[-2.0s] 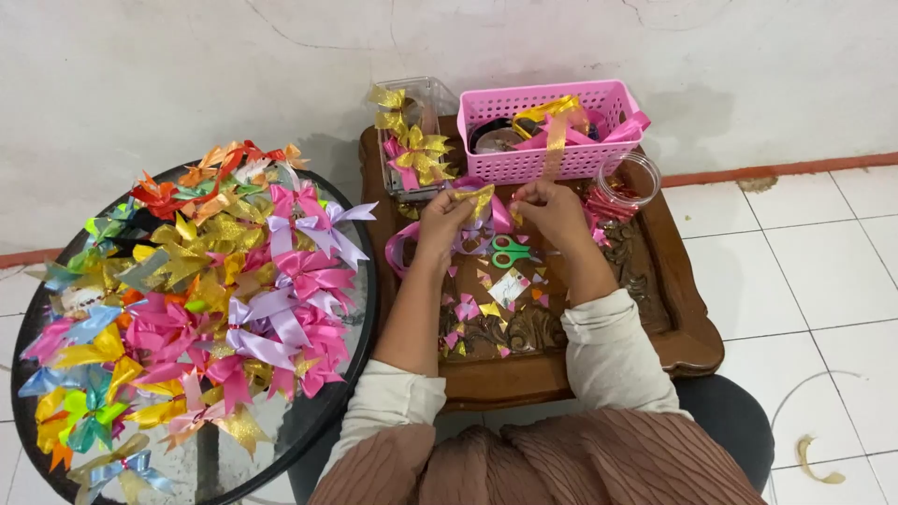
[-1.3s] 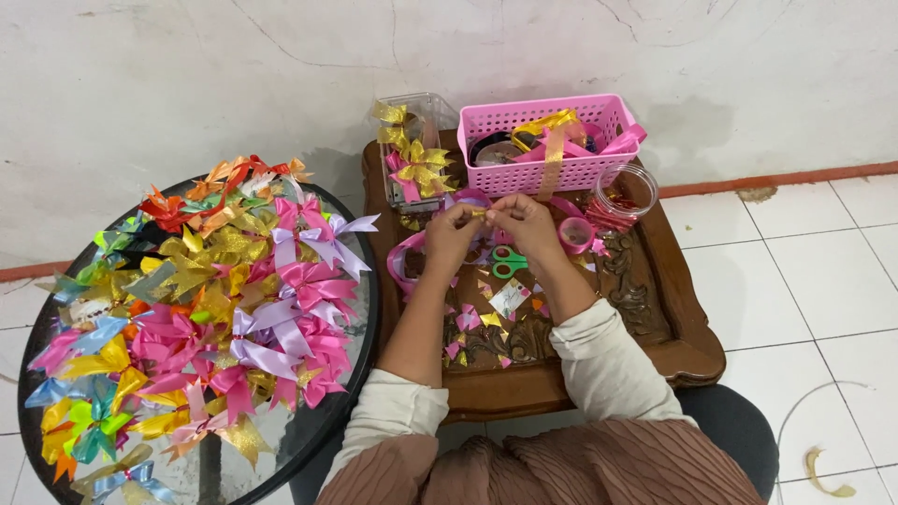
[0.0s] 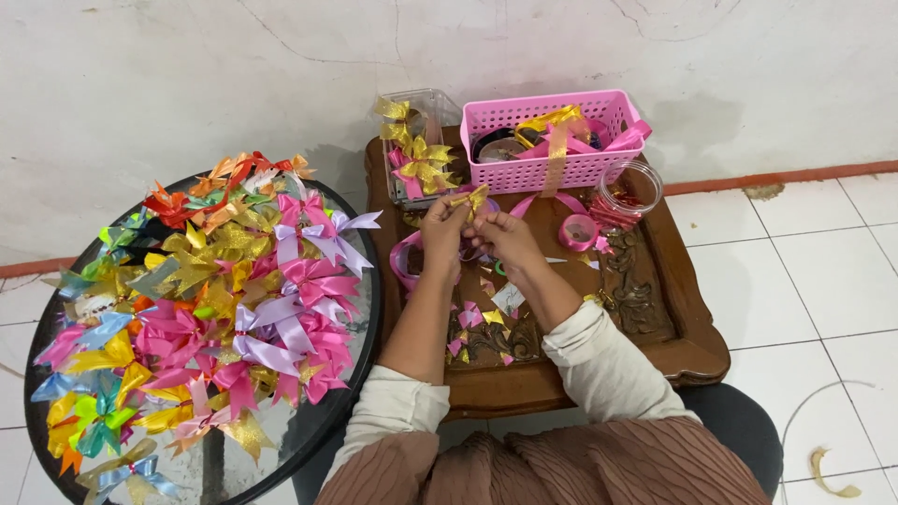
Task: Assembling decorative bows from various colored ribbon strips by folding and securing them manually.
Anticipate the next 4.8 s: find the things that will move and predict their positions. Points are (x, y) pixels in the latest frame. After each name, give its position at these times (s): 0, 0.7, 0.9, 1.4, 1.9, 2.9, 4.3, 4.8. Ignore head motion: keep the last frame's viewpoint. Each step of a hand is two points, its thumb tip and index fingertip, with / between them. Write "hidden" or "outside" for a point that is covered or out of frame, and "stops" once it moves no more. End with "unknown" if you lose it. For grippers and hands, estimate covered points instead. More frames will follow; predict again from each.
gold glitter ribbon bow: (473, 201) (466, 201) (469, 203) (486, 211) (476, 205) (488, 226) (480, 220) (479, 221)
left hand: (470, 204)/(468, 193) (464, 199)/(461, 192) (466, 200)/(461, 195) (477, 213)/(471, 208) (471, 204)/(465, 202) (485, 223)/(477, 221) (484, 229)/(485, 217) (484, 215)/(483, 213)
right hand: (474, 222)/(472, 221) (473, 214)/(472, 214) (473, 213)/(472, 215) (482, 224)/(484, 213) (475, 224)/(472, 212) (491, 225)/(486, 215) (483, 219)/(483, 208) (485, 215)/(483, 206)

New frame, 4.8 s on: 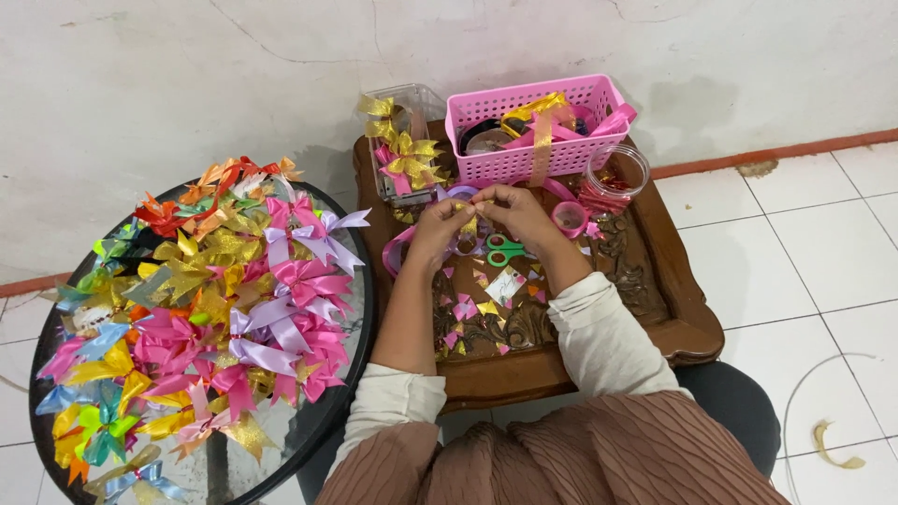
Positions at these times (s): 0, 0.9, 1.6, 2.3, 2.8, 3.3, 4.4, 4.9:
gold glitter ribbon bow: (469, 213) (466, 219) (466, 213) (463, 202) (459, 200) (454, 177) (410, 154) (411, 154)
left hand: (474, 207)/(472, 205) (462, 212)/(466, 212) (466, 210)/(470, 214) (465, 200)/(461, 194) (463, 200)/(450, 189) (442, 200)/(446, 196) (436, 200)/(440, 197) (437, 201)/(439, 197)
right hand: (474, 207)/(471, 198) (469, 217)/(467, 213) (466, 218)/(461, 204) (466, 209)/(471, 179) (462, 208)/(461, 188) (456, 186)/(460, 161) (389, 176)/(385, 169) (391, 181)/(396, 183)

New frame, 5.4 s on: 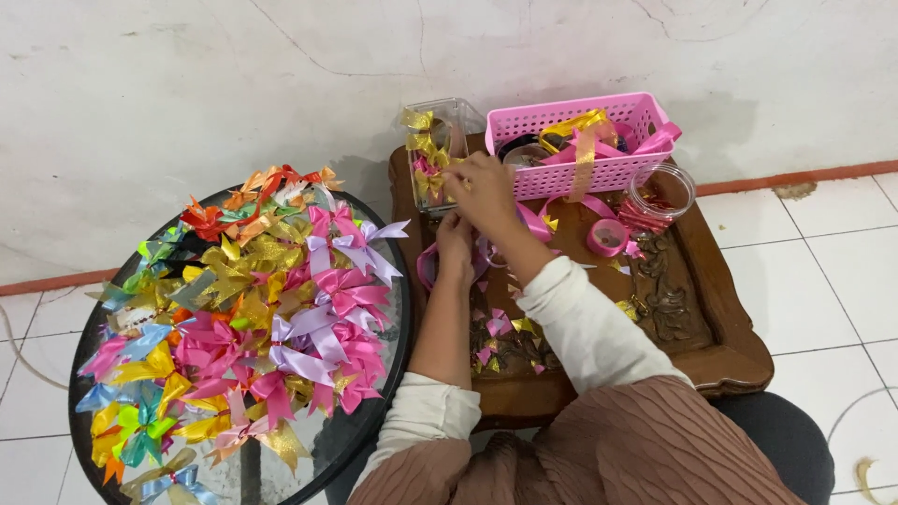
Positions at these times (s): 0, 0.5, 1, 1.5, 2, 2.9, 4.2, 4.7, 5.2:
gold glitter ribbon bow: (441, 177) (459, 178) stops
gold glitter ribbon strip: (584, 160) (584, 160) (584, 160) (584, 160) (591, 153) (545, 195) (527, 211) (522, 198) (516, 206)
long pink satin ribbon: (533, 220) (532, 214) (550, 191) (544, 219) (549, 238) stops
left hand: (473, 205)/(477, 204) (477, 213)/(481, 206) (476, 209)/(483, 209) (433, 201)/(450, 218) (437, 202)/(455, 216) (514, 223)/(521, 241) (515, 221)/(522, 235) (490, 209)/(499, 207) (519, 210)/(519, 200)
right hand: (445, 176)/(444, 174) (530, 210)/(534, 200) (545, 204)/(548, 202) (546, 188)/(542, 208) (576, 185)/(599, 170) (557, 199)/(549, 199) (545, 203)/(540, 209) (546, 203)/(545, 205) (528, 208)/(531, 202)

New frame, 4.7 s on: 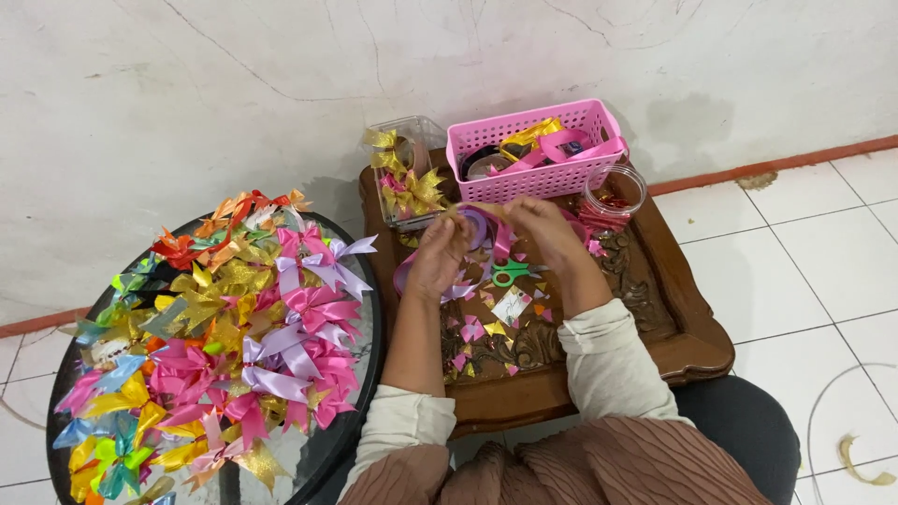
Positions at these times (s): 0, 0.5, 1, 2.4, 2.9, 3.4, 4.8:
gold glitter ribbon strip: (480, 206) (474, 214) (468, 208) (460, 212) (464, 209) (467, 212) (488, 233)
left hand: (450, 218)/(459, 216) (477, 218)/(477, 208) (465, 209)/(465, 199) (462, 214)/(459, 217) (477, 221)/(470, 222) (477, 220)/(469, 227) (494, 247)/(487, 242)
right hand: (502, 210)/(501, 211) (485, 215)/(488, 210) (476, 217)/(479, 214) (483, 226)/(481, 226) (478, 222)/(478, 223) (489, 213)/(489, 222) (493, 206)/(493, 203)

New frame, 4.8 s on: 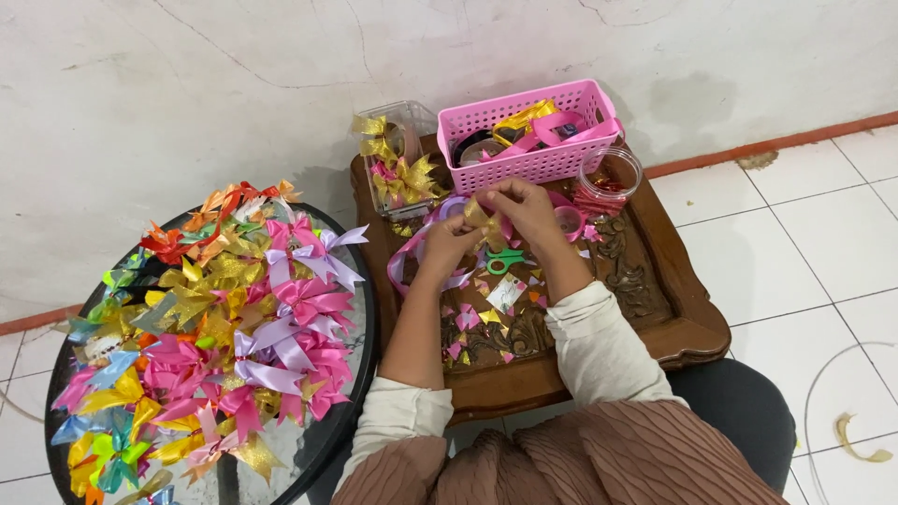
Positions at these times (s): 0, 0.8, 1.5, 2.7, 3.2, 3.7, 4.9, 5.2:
gold glitter ribbon strip: (483, 220) (456, 212) (457, 206) (442, 202) (428, 196) (429, 194) (408, 195) (402, 190)
left hand: (488, 235)/(482, 229) (471, 214)/(464, 210) (468, 207)/(463, 202) (444, 204)/(441, 201) (431, 200)/(425, 194) (427, 198)/(421, 193) (410, 200)/(406, 199) (403, 198)/(398, 196)
right hand: (487, 192)/(487, 190) (471, 212)/(467, 207) (470, 208)/(470, 206) (497, 221)/(479, 190) (455, 305)/(438, 286) (454, 249)/(455, 242) (460, 235)/(456, 230) (463, 269)/(462, 265)

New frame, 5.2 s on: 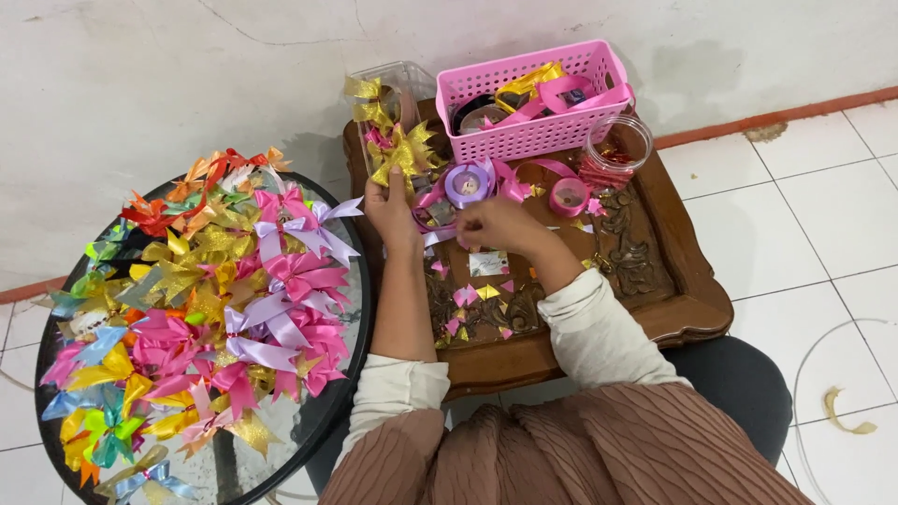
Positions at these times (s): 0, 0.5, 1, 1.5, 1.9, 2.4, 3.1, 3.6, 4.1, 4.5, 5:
gold glitter ribbon strip: (397, 160) (400, 160) (401, 159) (407, 159) (438, 169) (461, 177) (472, 182) (463, 180) (457, 177) (446, 172) (448, 170)
left hand: (398, 168)/(393, 166) (401, 167)/(395, 165) (402, 167)/(398, 167) (410, 165)/(405, 163) (442, 175)/(439, 178) (459, 182)/(467, 172) (467, 193)/(476, 188) (460, 187)/(466, 181) (459, 183)/(454, 157) (446, 181)/(452, 164) (444, 178)/(447, 171)
right hand: (461, 244)/(460, 240) (478, 231)/(482, 230) (453, 215)/(459, 208) (463, 209)/(464, 209) (483, 170)/(480, 173) (472, 173)/(470, 178) (478, 179)/(479, 192) (487, 162)/(484, 178) (476, 169)/(474, 182) (461, 179)/(459, 197) (456, 189)/(453, 197)

